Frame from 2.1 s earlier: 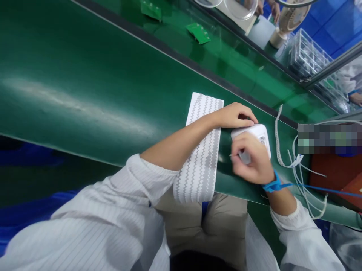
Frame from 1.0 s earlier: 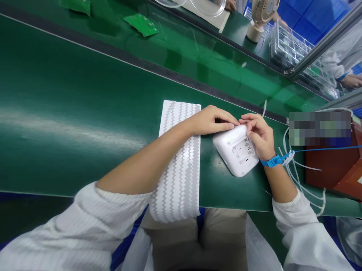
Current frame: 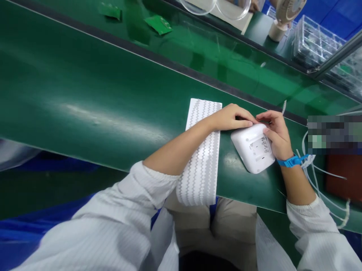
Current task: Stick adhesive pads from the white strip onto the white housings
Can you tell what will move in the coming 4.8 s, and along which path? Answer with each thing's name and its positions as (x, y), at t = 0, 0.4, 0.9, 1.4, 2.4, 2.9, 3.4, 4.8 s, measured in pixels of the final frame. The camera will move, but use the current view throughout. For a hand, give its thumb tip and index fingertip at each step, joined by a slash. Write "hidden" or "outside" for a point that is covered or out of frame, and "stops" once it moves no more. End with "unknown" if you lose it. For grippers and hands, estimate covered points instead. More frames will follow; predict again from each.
left hand: (251, 126)/(258, 126) (253, 124)/(259, 126) (254, 122)/(259, 127) (255, 123)/(259, 126) (255, 134)/(258, 125) (256, 134)/(260, 126) (255, 134)/(259, 125) (252, 133)/(254, 125)
right hand: (262, 128)/(262, 116) (218, 174)/(208, 174) (213, 159)/(211, 159) (213, 159)/(211, 159) (209, 158)/(208, 156) (209, 160)/(208, 161) (208, 159)/(206, 158) (278, 161)/(275, 163)

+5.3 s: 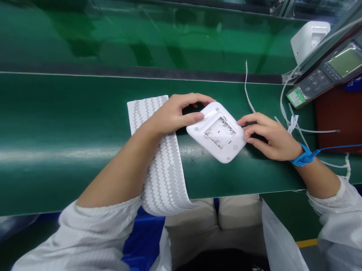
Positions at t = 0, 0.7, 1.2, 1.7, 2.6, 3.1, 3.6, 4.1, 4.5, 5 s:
white plastic monitor housing: (217, 132) (216, 132) (217, 132) (217, 132) (222, 132) (226, 133) (225, 134) (220, 128) (209, 103) (259, 45)
left hand: (210, 116)/(217, 106) (211, 116)/(218, 106) (211, 115)/(218, 105) (211, 116)/(217, 104) (213, 119)/(223, 99) (216, 139)/(228, 98) (216, 141)/(229, 99) (212, 143)/(219, 94) (204, 115)/(192, 63) (139, 57)/(166, 58)
right hand: (248, 139)/(244, 143) (247, 140)/(245, 142) (245, 139)/(245, 140) (243, 140)/(234, 106) (243, 138)/(234, 114) (238, 118)/(235, 109) (220, 108)/(220, 102) (228, 97)/(223, 102) (228, 99)/(223, 98) (259, 58)/(264, 52)

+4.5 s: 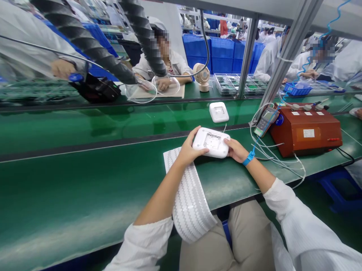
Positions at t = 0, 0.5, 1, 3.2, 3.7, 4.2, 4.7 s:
white plastic monitor housing: (212, 143) (230, 113) (235, 104) (206, 105) stops
white plastic monitor housing: (219, 112) (219, 112) (219, 112) (212, 150) (223, 143) stops
left hand: (211, 149)/(200, 127) (172, 130)/(185, 127) (179, 132)/(188, 130) (199, 135)/(200, 135) (180, 127)/(197, 133) (175, 125)/(200, 132) (179, 122)/(201, 132)
right hand: (221, 139)/(218, 140) (232, 118)/(234, 114) (233, 108)/(239, 102) (217, 147)/(219, 141) (230, 139)/(228, 136) (198, 184)/(195, 187) (199, 187)/(197, 190)

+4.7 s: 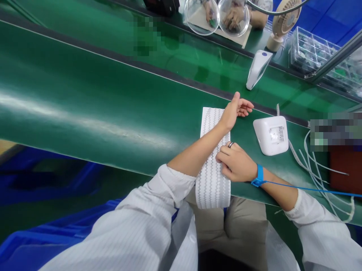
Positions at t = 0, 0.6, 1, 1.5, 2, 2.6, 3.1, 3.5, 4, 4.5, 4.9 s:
white plastic monitor housing: (271, 135) (272, 135) (269, 144) (265, 144) (265, 144) (265, 144) (265, 144) (269, 143) (273, 146) (257, 141) (266, 146)
left hand: (239, 83)/(252, 108) (258, 127)/(263, 118) (258, 133)/(260, 131) (259, 133)/(261, 132) (259, 133)/(262, 132) (259, 132)/(261, 132) (259, 130)/(259, 132) (259, 123)/(262, 125) (261, 125)/(263, 128) (262, 128)/(262, 133) (260, 129)/(261, 132)
right hand: (223, 164)/(220, 165) (235, 159)/(235, 160) (271, 134)/(271, 134) (266, 141)/(266, 140) (265, 140)/(265, 140) (266, 140)/(266, 140) (264, 138)/(256, 135) (236, 161)/(231, 161) (225, 163)/(224, 166) (225, 165)/(227, 164) (224, 161)/(224, 164)

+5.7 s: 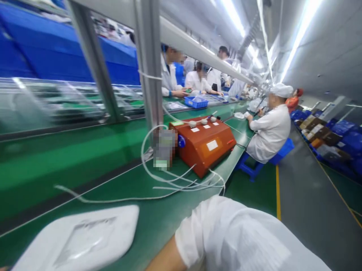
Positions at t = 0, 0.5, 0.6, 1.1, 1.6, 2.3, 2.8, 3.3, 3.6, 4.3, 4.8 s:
white plastic monitor housing: (79, 241) (79, 241) (79, 241) (79, 241) (82, 248) (77, 251) (76, 267) outside outside stops

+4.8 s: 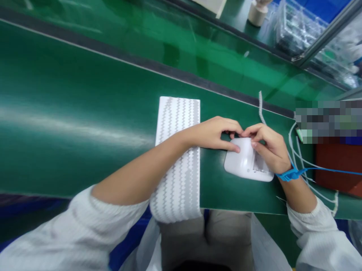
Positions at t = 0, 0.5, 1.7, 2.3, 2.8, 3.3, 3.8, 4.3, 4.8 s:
white plastic monitor housing: (249, 159) (243, 157) (243, 157) (247, 160) (245, 160) (244, 160) (247, 156) (236, 140) (234, 140)
left hand: (242, 153)/(243, 142) (245, 134)/(251, 133) (251, 119)/(252, 126) (246, 145)/(261, 129) (245, 144)/(258, 132) (246, 146)/(258, 132) (242, 150)/(262, 127) (232, 120)/(251, 112) (232, 121)/(251, 114)
right hand: (251, 144)/(254, 150) (231, 188)/(215, 198) (198, 171)/(193, 174) (196, 168)/(193, 166) (197, 170)/(192, 171) (198, 171)/(192, 172) (194, 182)/(191, 185) (238, 161)/(235, 162) (234, 160)/(230, 161)

